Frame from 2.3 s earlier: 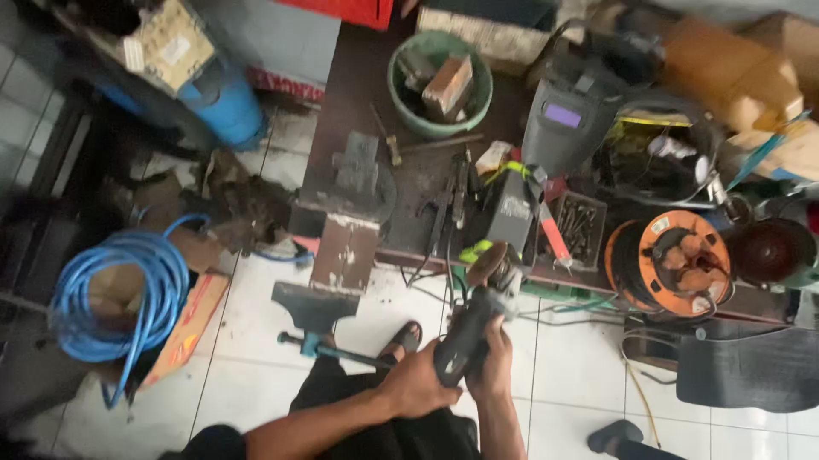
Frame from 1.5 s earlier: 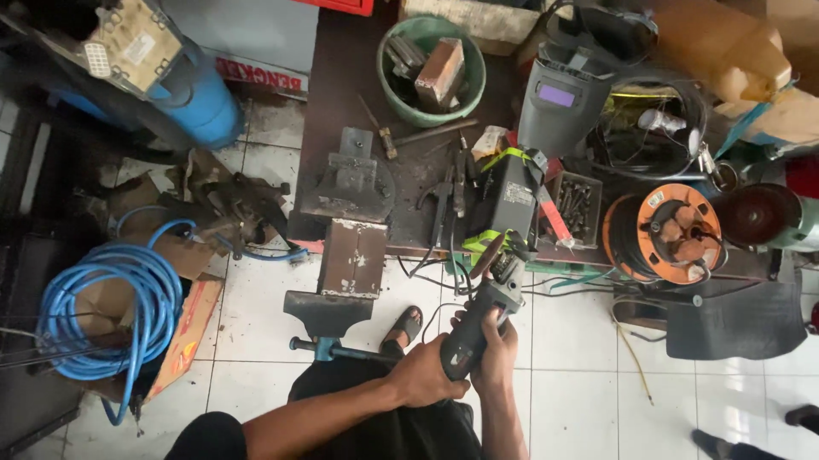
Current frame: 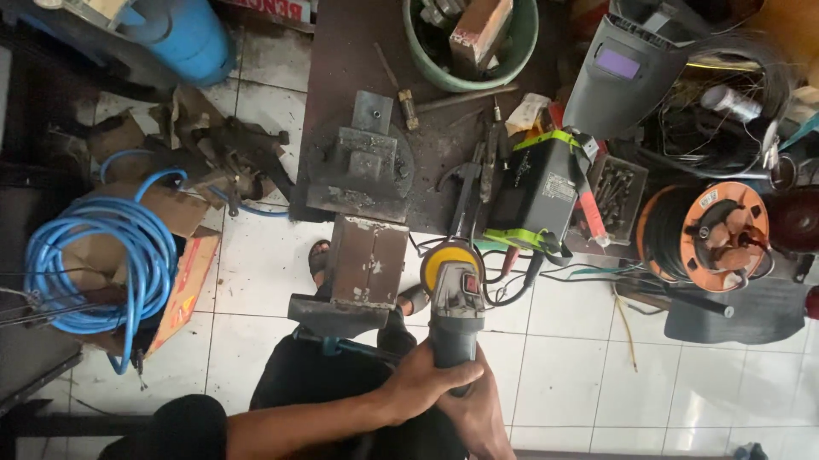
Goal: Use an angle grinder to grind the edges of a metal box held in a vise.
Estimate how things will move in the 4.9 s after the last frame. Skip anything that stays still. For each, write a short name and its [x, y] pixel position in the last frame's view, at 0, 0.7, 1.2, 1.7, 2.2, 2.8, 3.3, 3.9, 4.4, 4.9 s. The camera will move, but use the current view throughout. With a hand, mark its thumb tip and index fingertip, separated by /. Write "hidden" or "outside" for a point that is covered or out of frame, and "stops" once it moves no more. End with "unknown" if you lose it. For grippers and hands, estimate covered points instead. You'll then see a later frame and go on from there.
angle grinder with yellow disc: [454, 327] [444, 326] [442, 325] [440, 324] [439, 317] [437, 328] [431, 331] [430, 334] [437, 328] [434, 325]
left hand: [477, 367]/[471, 353] [465, 364]/[462, 348] [463, 364]/[461, 352] [462, 362]/[459, 347] [460, 357]/[456, 344] [460, 368]/[459, 358] [454, 371]/[454, 354] [451, 381]/[448, 359] [454, 374]/[454, 355] [452, 370]/[453, 351]
right hand: [432, 385]/[445, 343] [421, 383]/[443, 338] [419, 383]/[441, 334] [424, 380]/[437, 339] [420, 376]/[441, 333] [418, 387]/[452, 334] stops

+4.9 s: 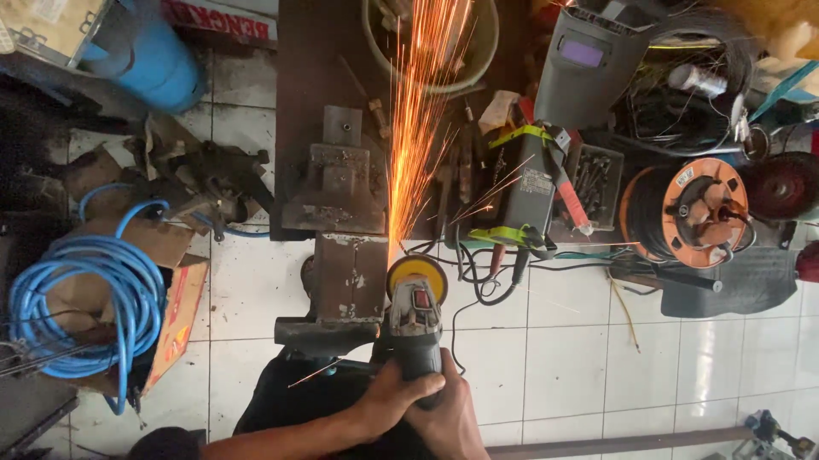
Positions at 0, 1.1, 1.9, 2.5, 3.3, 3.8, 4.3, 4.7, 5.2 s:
angle grinder with yellow disc: [416, 339] [426, 339] [421, 330] [424, 321] [414, 343] [445, 321] [449, 312] [442, 329] [431, 340]
left hand: [435, 383]/[436, 362] [448, 379]/[441, 366] [445, 373]/[444, 356] [449, 350]/[458, 355] [440, 384]/[441, 358] [474, 357]/[467, 335] [486, 335]/[462, 309] [477, 332]/[464, 317] [467, 338]/[457, 325]
right hand: [404, 400]/[435, 345] [416, 398]/[431, 353] [417, 397]/[439, 339] [430, 390]/[432, 356] [412, 408]/[434, 347] [459, 391]/[449, 342] [485, 365]/[458, 315] [476, 374]/[456, 320] [467, 380]/[447, 321]

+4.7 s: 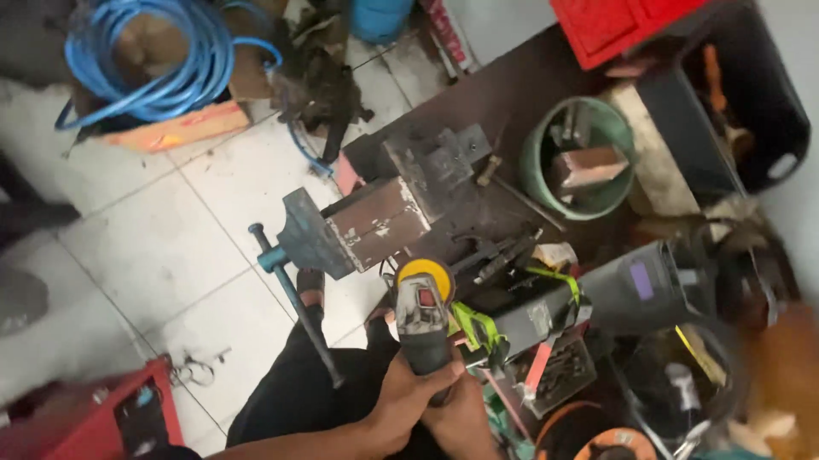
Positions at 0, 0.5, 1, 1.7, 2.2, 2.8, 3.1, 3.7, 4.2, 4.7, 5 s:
angle grinder with yellow disc: [424, 336] [408, 335] [402, 337] [398, 334] [396, 334] [393, 331] [391, 330] [400, 329] [394, 327] stops
left hand: [457, 363]/[449, 346] [438, 361]/[434, 347] [430, 366]/[429, 354] [423, 365]/[424, 355] [418, 366]/[420, 356] [412, 365]/[414, 355] [411, 363]/[414, 355] [423, 365]/[427, 358] [416, 364]/[419, 355] stops
right hand: [411, 395]/[433, 344] [403, 391]/[432, 335] [398, 392]/[421, 344] [391, 391]/[420, 348] [385, 390]/[416, 340] [378, 388]/[410, 343] [381, 389]/[413, 342] [382, 380]/[419, 349] [378, 383]/[412, 342] stops

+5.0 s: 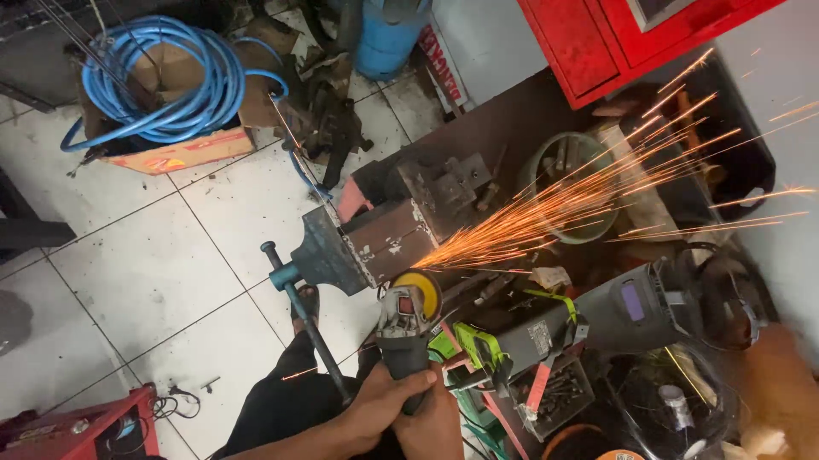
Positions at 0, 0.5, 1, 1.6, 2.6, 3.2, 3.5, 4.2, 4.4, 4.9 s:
angle grinder with yellow disc: [403, 342] [410, 347] [402, 344] [425, 338] [405, 346] [429, 350] [449, 344] [460, 326] stops
left hand: [426, 376]/[428, 371] [432, 377]/[437, 373] [427, 376]/[428, 372] [444, 366]/[441, 357] [424, 378]/[424, 372] [442, 388]/[438, 363] [472, 381]/[464, 358] [494, 349]/[470, 333] [492, 350]/[478, 335] [501, 342]/[475, 330]
right hand: [391, 401]/[419, 356] [393, 405]/[424, 363] [390, 405]/[420, 361] [404, 399]/[422, 367] [390, 403]/[420, 360] [415, 405]/[432, 362] [445, 402]/[447, 372] [470, 378]/[468, 357] [473, 379]/[462, 353] [482, 376]/[472, 346]

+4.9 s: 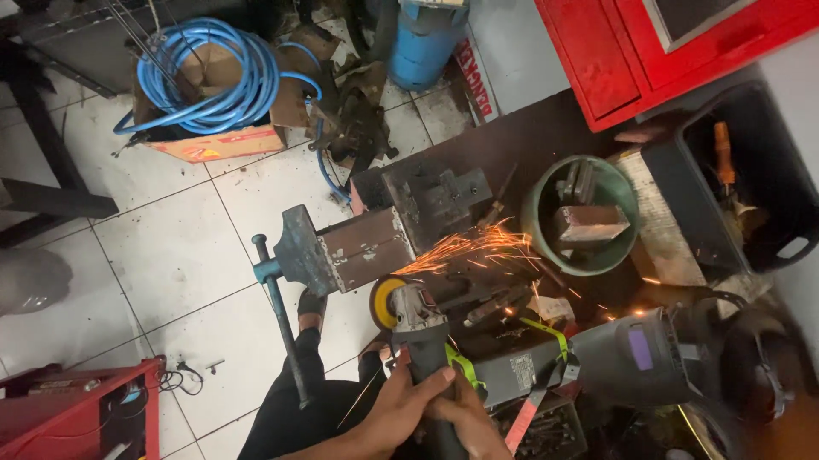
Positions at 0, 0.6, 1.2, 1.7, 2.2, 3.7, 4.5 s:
angle grinder with yellow disc: [422, 339] [429, 334] [435, 335] [421, 334] [403, 343] [542, 425] [418, 430]
left hand: [446, 366]/[432, 349] [455, 359]/[450, 347] [457, 365]/[449, 349] [439, 368]/[438, 350] [415, 376]/[421, 363] [466, 459]/[475, 450] [211, 360]/[226, 356]
right hand: [434, 399]/[435, 366] [448, 394]/[441, 363] [446, 396]/[447, 363] [428, 398]/[431, 364] [404, 413]/[410, 371] outside/[508, 440] [370, 442]/[385, 430]

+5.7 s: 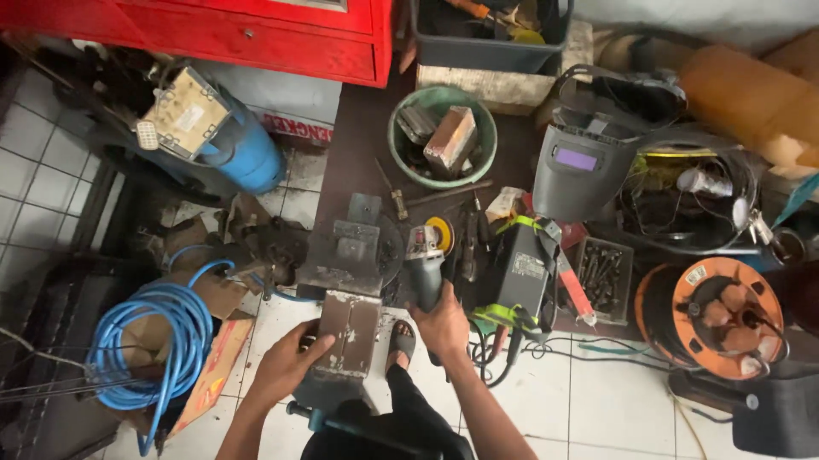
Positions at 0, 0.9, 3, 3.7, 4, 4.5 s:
angle grinder with yellow disc: [426, 271] [425, 265] [414, 234] stops
metal vise handle bar: [343, 427] [343, 427] hidden [349, 411] [344, 418] [344, 377]
right hand: [408, 305]/[439, 285] [406, 294]/[434, 276] [409, 431]/[413, 411] [398, 430]/[405, 426] [384, 443]/[393, 454] [394, 392]/[403, 388]

